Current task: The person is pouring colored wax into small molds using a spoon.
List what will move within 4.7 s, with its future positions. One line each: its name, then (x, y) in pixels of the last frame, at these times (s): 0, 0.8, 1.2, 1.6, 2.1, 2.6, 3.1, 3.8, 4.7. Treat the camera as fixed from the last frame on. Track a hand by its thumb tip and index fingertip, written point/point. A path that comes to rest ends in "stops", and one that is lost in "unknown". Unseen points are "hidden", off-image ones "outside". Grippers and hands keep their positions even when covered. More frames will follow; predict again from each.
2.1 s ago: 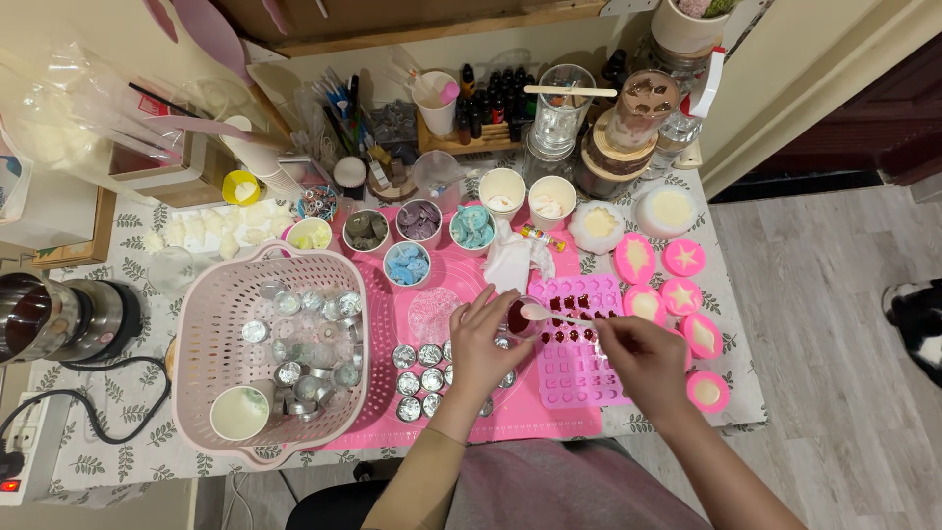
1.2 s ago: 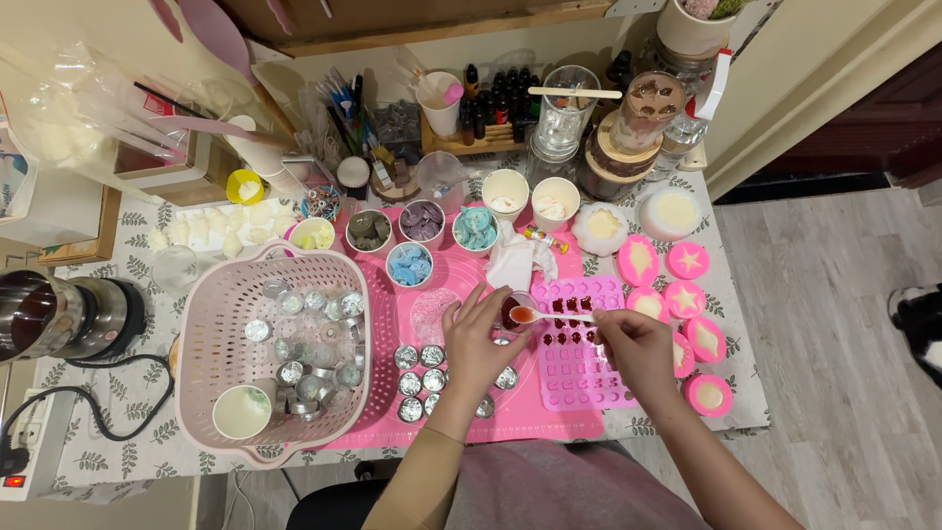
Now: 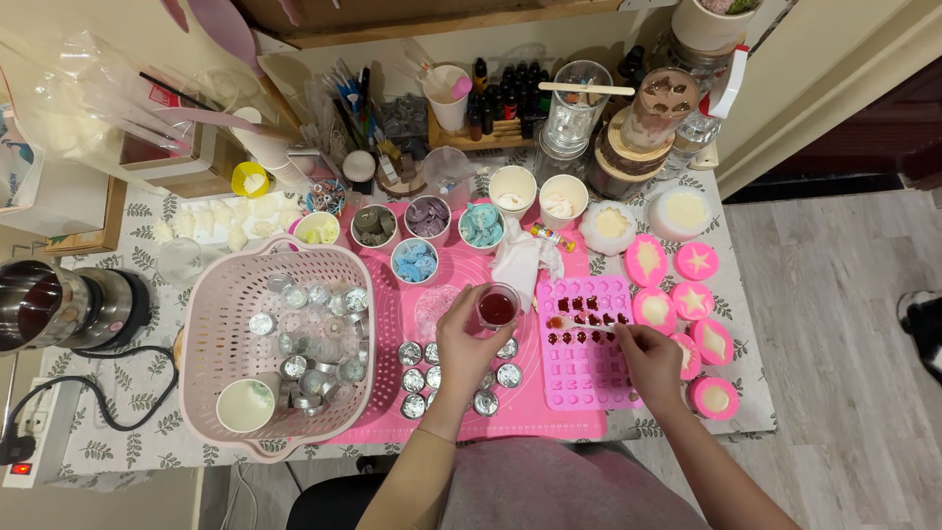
small clear plastic cup of red wax: (497, 306) (506, 301) (511, 305) (538, 316) (543, 317) (514, 309) (500, 301) (498, 296) (513, 297)
small white plastic spoon: (583, 327) (574, 325) (595, 305) (561, 316) (558, 320) (571, 310) (586, 308) (579, 303) (586, 297)
left hand: (515, 324)/(490, 285) (522, 320)/(497, 281) (526, 326)/(503, 286) (547, 335)/(533, 292) (544, 339)/(538, 294) (526, 327)/(504, 290) (518, 317)/(495, 281) (515, 313)/(487, 275) (527, 318)/(508, 279)
right hand: (619, 328)/(615, 340) (592, 335)/(599, 332) (638, 314)/(636, 318) (592, 324)/(597, 324) (594, 316)/(591, 336) (618, 311)/(612, 324) (629, 309)/(623, 324) (609, 305)/(613, 308) (626, 308)/(628, 310)

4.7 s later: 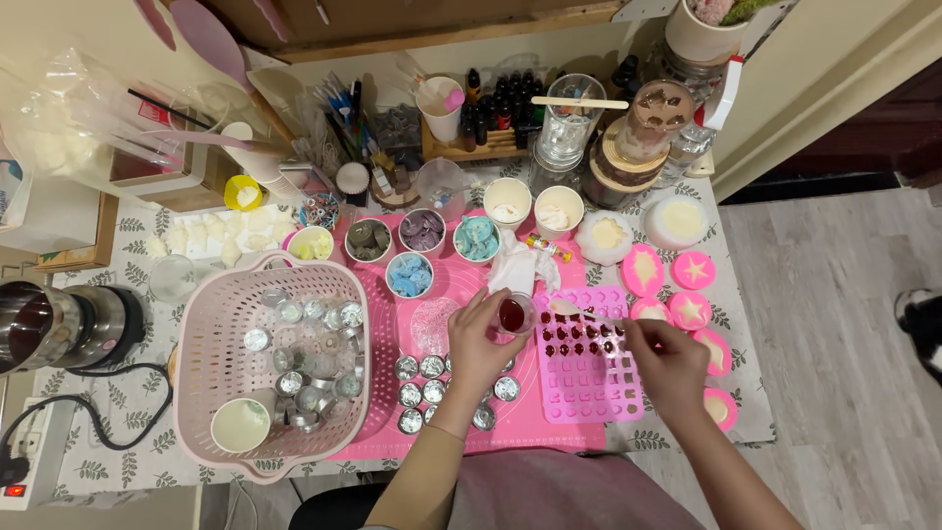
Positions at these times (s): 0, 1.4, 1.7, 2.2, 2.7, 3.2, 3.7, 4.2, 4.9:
small white plastic spoon: (587, 314) (563, 317) (579, 314) (586, 318) (584, 319) (583, 320) (586, 336) (583, 338) (583, 353)
left hand: (528, 334)/(508, 296) (535, 333)/(514, 291) (527, 326)/(499, 291) (520, 330)/(492, 293) stops
right hand: (628, 325)/(630, 327) (610, 316)/(606, 337) (627, 315)/(623, 335) (626, 319)/(622, 334) (617, 320)/(620, 329) (619, 321)/(620, 329) (619, 339)/(619, 343) (615, 341)/(616, 343) (608, 363)/(613, 361)

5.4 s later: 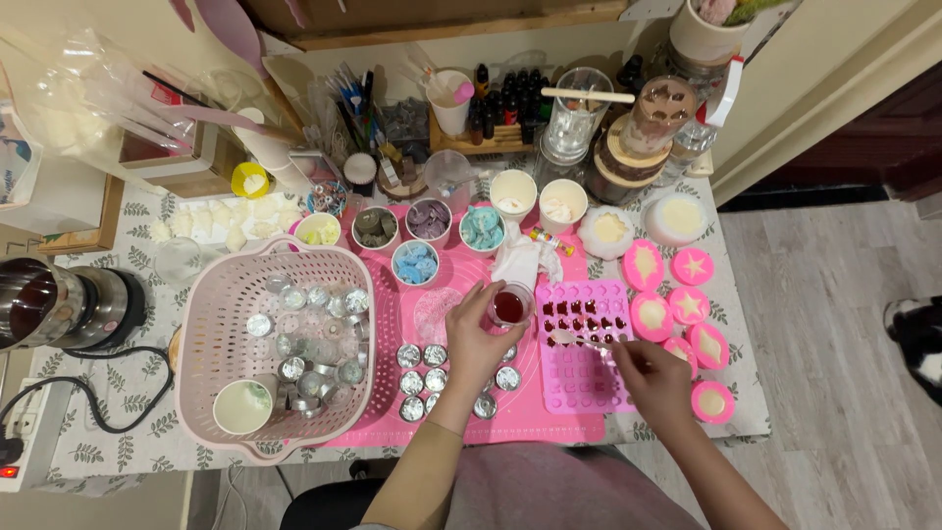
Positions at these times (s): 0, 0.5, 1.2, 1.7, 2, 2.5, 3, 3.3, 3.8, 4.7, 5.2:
small clear plastic cup of red wax: (511, 305) (531, 302) (551, 290) (537, 290) (534, 293) (514, 295) (512, 302) (513, 301) (515, 300) (529, 307) (548, 311)
small white plastic spoon: (583, 342) (573, 301) (561, 294) (570, 294) (584, 294) (598, 292) (586, 293) (584, 290) (580, 291) (588, 305) (562, 313)
left hand: (526, 325)/(500, 285) (541, 323)/(527, 280) (556, 315)/(548, 268) (550, 311)/(530, 271) (549, 313)/(527, 273) (532, 312)/(505, 275) (528, 320)/(501, 279) (528, 320)/(500, 279) (532, 319)/(505, 277) (541, 329)/(524, 286) (552, 333)/(543, 289)
right hand: (616, 352)/(617, 352) (616, 307)/(617, 312) (591, 289)/(590, 302) (616, 291)/(612, 307) (633, 293)/(629, 311) (640, 293)/(634, 308) (621, 291)/(618, 306) (618, 288)/(619, 297) (603, 293)/(609, 293) (640, 312)/(638, 318) (591, 312)/(592, 318)

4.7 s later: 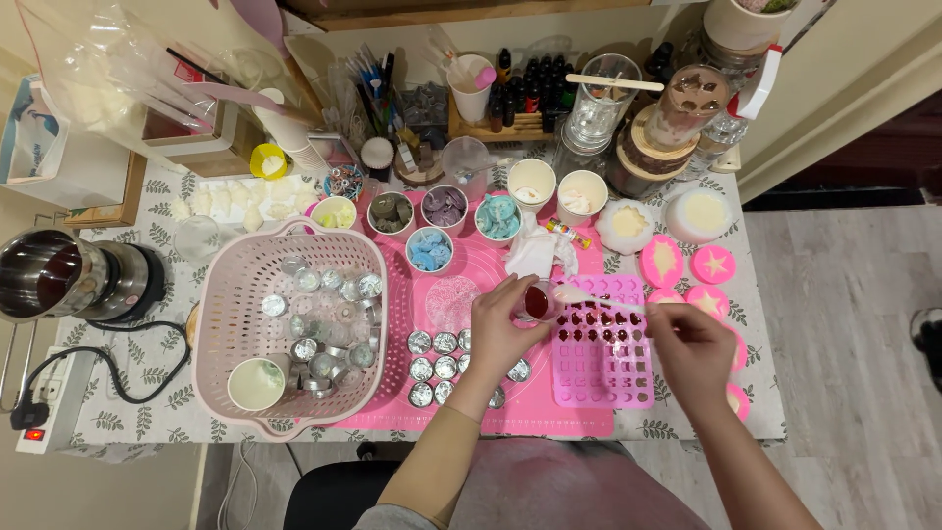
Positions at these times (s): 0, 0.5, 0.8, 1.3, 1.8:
small clear plastic cup of red wax: (539, 300) (558, 305) (557, 304) (530, 299) (522, 295)
small white plastic spoon: (599, 300) (573, 308) (573, 306) (594, 293) (601, 295)
left hand: (550, 323)/(534, 280) (561, 328)/(554, 282) (559, 328)/(550, 282) (543, 316)/(523, 277) (536, 314)/(513, 273)
right hand: (653, 310)/(651, 316) (602, 308)/(603, 314) (612, 304)/(607, 321) (643, 296)/(637, 310) (641, 300)/(635, 313)

